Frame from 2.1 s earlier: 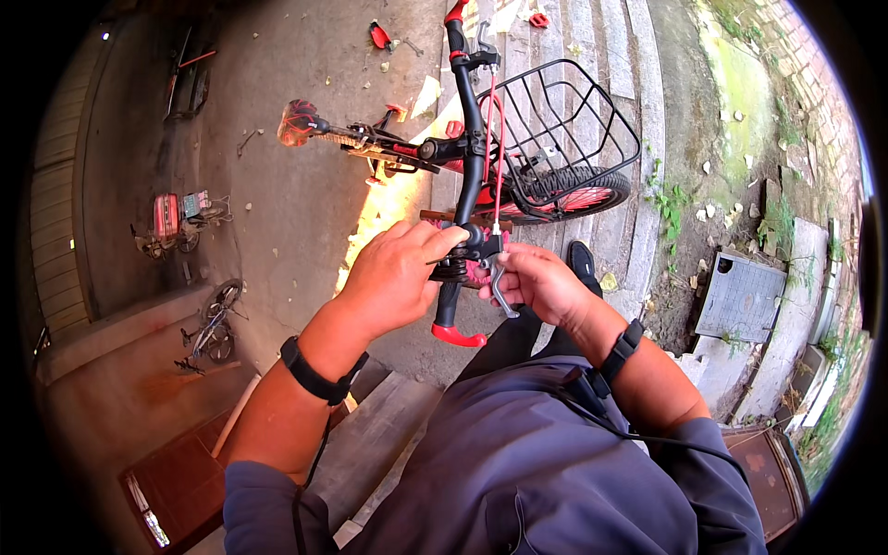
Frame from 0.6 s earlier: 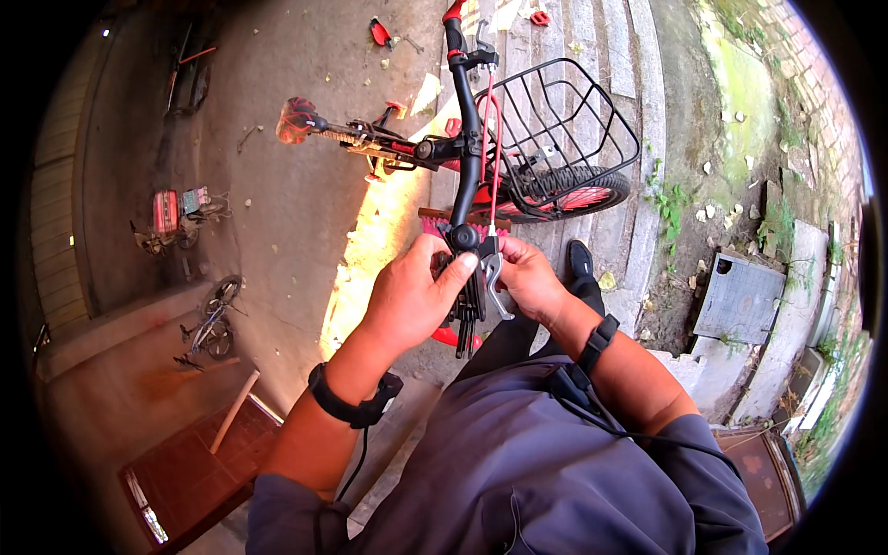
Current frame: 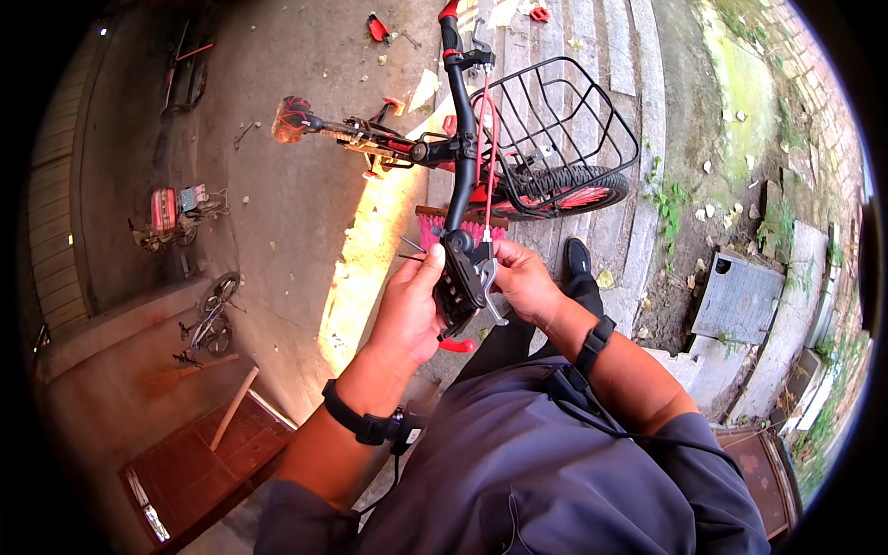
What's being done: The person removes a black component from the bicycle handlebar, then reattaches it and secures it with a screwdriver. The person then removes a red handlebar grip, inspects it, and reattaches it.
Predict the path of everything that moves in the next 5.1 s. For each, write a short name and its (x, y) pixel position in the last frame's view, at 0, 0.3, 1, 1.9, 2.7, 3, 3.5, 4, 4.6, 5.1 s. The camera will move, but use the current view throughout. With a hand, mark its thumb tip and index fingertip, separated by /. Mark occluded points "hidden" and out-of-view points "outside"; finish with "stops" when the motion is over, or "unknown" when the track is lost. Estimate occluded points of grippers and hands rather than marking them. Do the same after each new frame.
black folding multi-tool: (457, 289) (451, 284) (484, 266) (359, 279) (386, 319) (409, 304) (404, 291) (399, 289) (403, 277) (431, 250)
pink woven folding stool: (452, 236) (452, 236) (452, 236) (452, 236) (452, 236) (451, 245) (448, 259) (455, 299) (479, 348) (481, 327)
left hand: (429, 242)/(458, 252) (424, 241)/(443, 244) (452, 226)/(466, 219) (333, 252)/(353, 257) (372, 300)/(378, 303) (396, 291)/(403, 292) (392, 280)/(400, 279) (387, 280)/(394, 279) (390, 265)/(399, 267) (417, 232)/(423, 234)
right hand: (474, 264)/(469, 259) (475, 262)/(469, 258) (500, 250)/(487, 233) (514, 255)/(509, 248) (501, 286)/(515, 267) (500, 238)/(512, 214) (489, 255)/(505, 247) (494, 293)/(513, 287) (509, 338)/(519, 332) (474, 304)/(481, 290)

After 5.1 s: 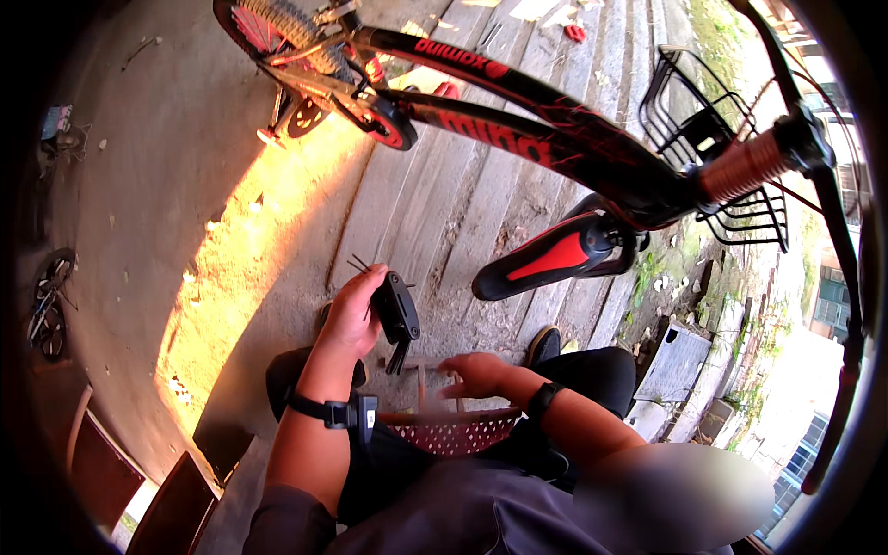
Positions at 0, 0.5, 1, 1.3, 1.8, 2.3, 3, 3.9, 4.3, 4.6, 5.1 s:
black folding multi-tool: (397, 309) (444, 329) (493, 405) (527, 365) hidden hidden hidden hidden hidden hidden hidden
left hand: (372, 266)/(384, 274) (442, 287)/(451, 296) (502, 407)/(510, 377) (534, 389)/(545, 331) unknown
right hand: (440, 397)/(440, 370) (469, 327)/(462, 292) (541, 384)/(537, 375) (602, 386)/(602, 366) (814, 313)/(848, 265) (819, 296)/(851, 280) (815, 285)/(852, 283) (823, 297)/(856, 282) (826, 300)/(857, 278) (825, 298)/(856, 279) (823, 297)/(855, 287)

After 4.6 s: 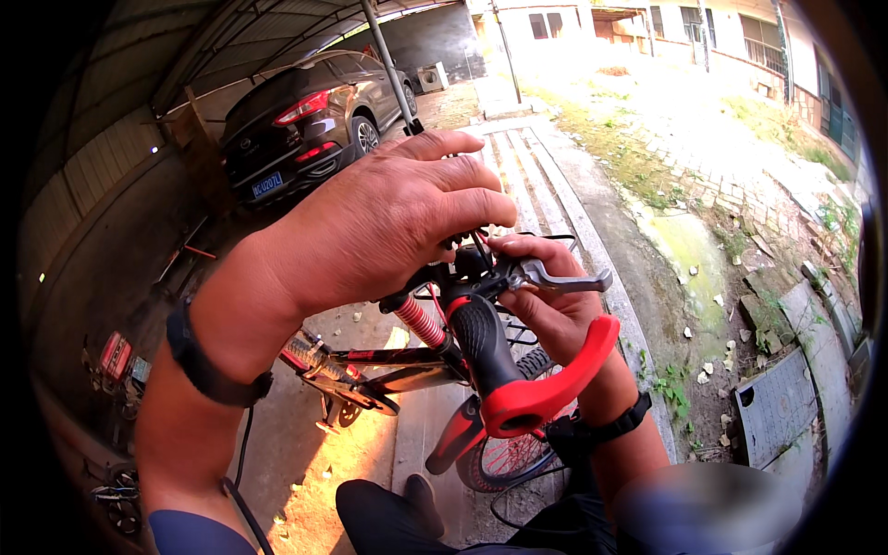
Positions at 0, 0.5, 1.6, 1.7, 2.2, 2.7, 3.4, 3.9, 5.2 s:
black folding multi-tool: (447, 215) (464, 224) (441, 278) (442, 277) (447, 287) (453, 299) (521, 231) (502, 210) (500, 197)
left hand: (457, 244)/(503, 214) (465, 270)/(485, 209) (501, 229)/(475, 230) (495, 228)/(480, 235) (473, 222)/(474, 239) (460, 174)/(448, 148) (447, 249)/(477, 213) (452, 263)/(461, 210) (473, 240)/(497, 175)
right hand: (500, 297)/(505, 245) (498, 300)/(503, 252) (507, 276)/(494, 244) (502, 288)/(481, 254) (465, 337)/(422, 299) (483, 317)/(471, 293) (586, 204)/(564, 178) (535, 148)/(504, 119) (512, 125)/(480, 104)

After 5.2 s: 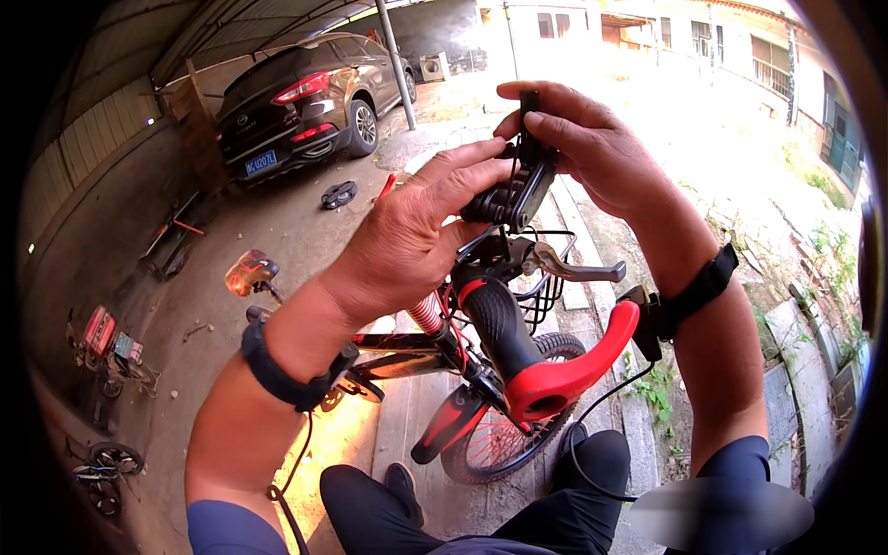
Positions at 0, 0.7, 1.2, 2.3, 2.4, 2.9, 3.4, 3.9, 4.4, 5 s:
black folding multi-tool: (516, 185) (508, 184) (510, 177) (514, 176) (516, 177) (507, 169) (504, 204) (483, 164) (491, 200) (487, 218)
left hand: (485, 226)/(517, 163) (492, 231)/(494, 164) (519, 172)/(501, 155) (495, 215)/(506, 148) (495, 215)/(499, 146) (499, 212)/(473, 132) (515, 246)/(515, 135) (520, 196)/(488, 132) (521, 222)/(496, 186) (515, 245)/(494, 193)
right hand: (533, 115)/(501, 93) (511, 109)/(492, 97) (511, 100)/(482, 81) (497, 173)/(486, 125) (498, 170)/(488, 121) (518, 136)/(505, 133) (489, 145)/(471, 139) (543, 203)/(525, 200) (596, 209)/(552, 222) (609, 276)/(558, 244)

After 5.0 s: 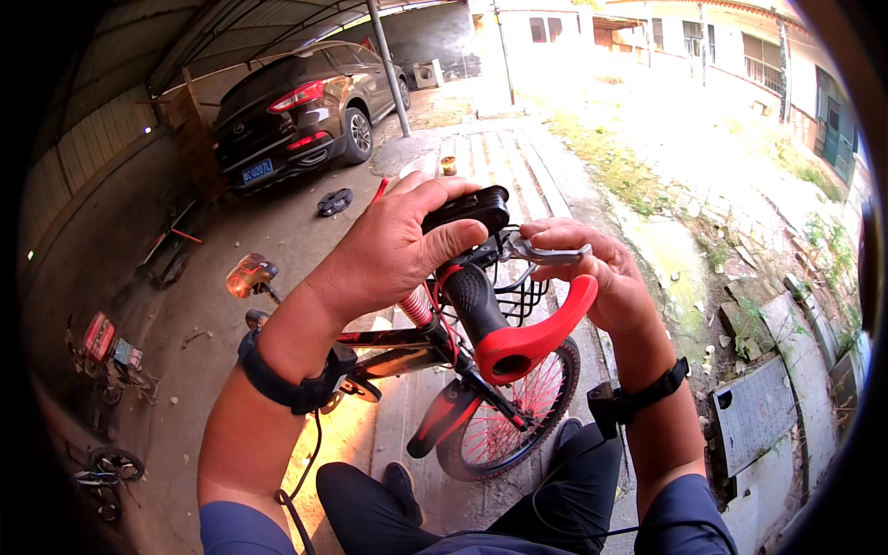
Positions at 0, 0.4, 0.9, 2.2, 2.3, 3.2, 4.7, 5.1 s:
black folding multi-tool: (466, 212) (478, 221) (451, 194) (441, 206) (440, 206) (457, 204) (455, 220) (482, 217)
left hand: (490, 234)/(474, 191) (501, 234)/(477, 203) (476, 201)/(455, 179) (458, 222)/(462, 187) (455, 221)/(462, 189) (472, 215)/(446, 204) (416, 247)/(494, 189) (456, 258)/(502, 185)
right hand: (580, 261)/(534, 236) (515, 277)/(513, 236) (514, 277)/(514, 233) (487, 277)/(499, 241) (488, 277)/(498, 242) (515, 278)/(511, 222) (496, 195)/(475, 178) (494, 182)/(464, 177)

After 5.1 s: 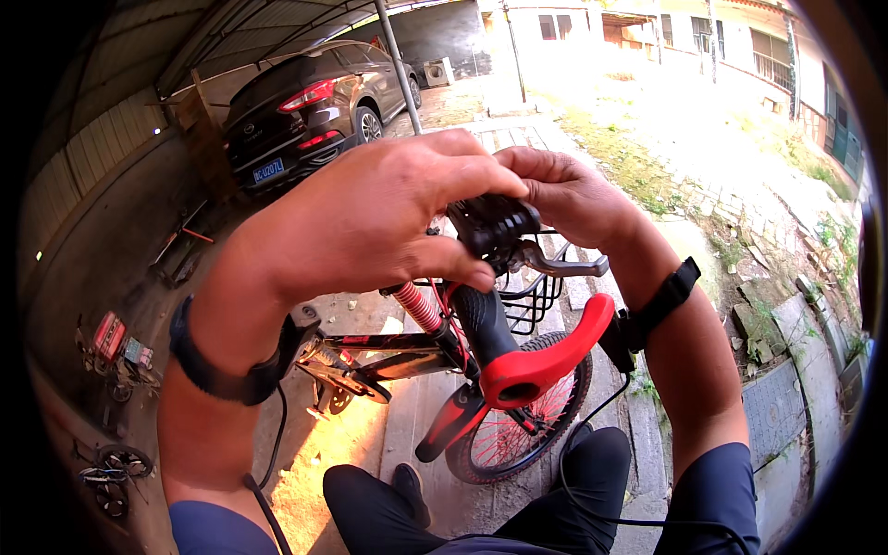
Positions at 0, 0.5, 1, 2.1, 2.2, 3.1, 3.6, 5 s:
black folding multi-tool: (493, 222) (504, 201) (501, 202) (464, 206) (463, 206) (453, 236) (460, 243) (502, 215)
left hand: (466, 266)/(513, 189) (569, 206)/(496, 168) (539, 155)/(493, 169) (475, 237)/(473, 206) (480, 228)/(470, 205) (500, 197)/(471, 206) (501, 188)/(506, 200) (484, 252)/(503, 185)
right hand: (505, 184)/(474, 179) (563, 185)/(500, 157) (538, 163)/(490, 165) (517, 189)/(469, 186) (531, 209)/(490, 185) (492, 290)/(498, 246) stops

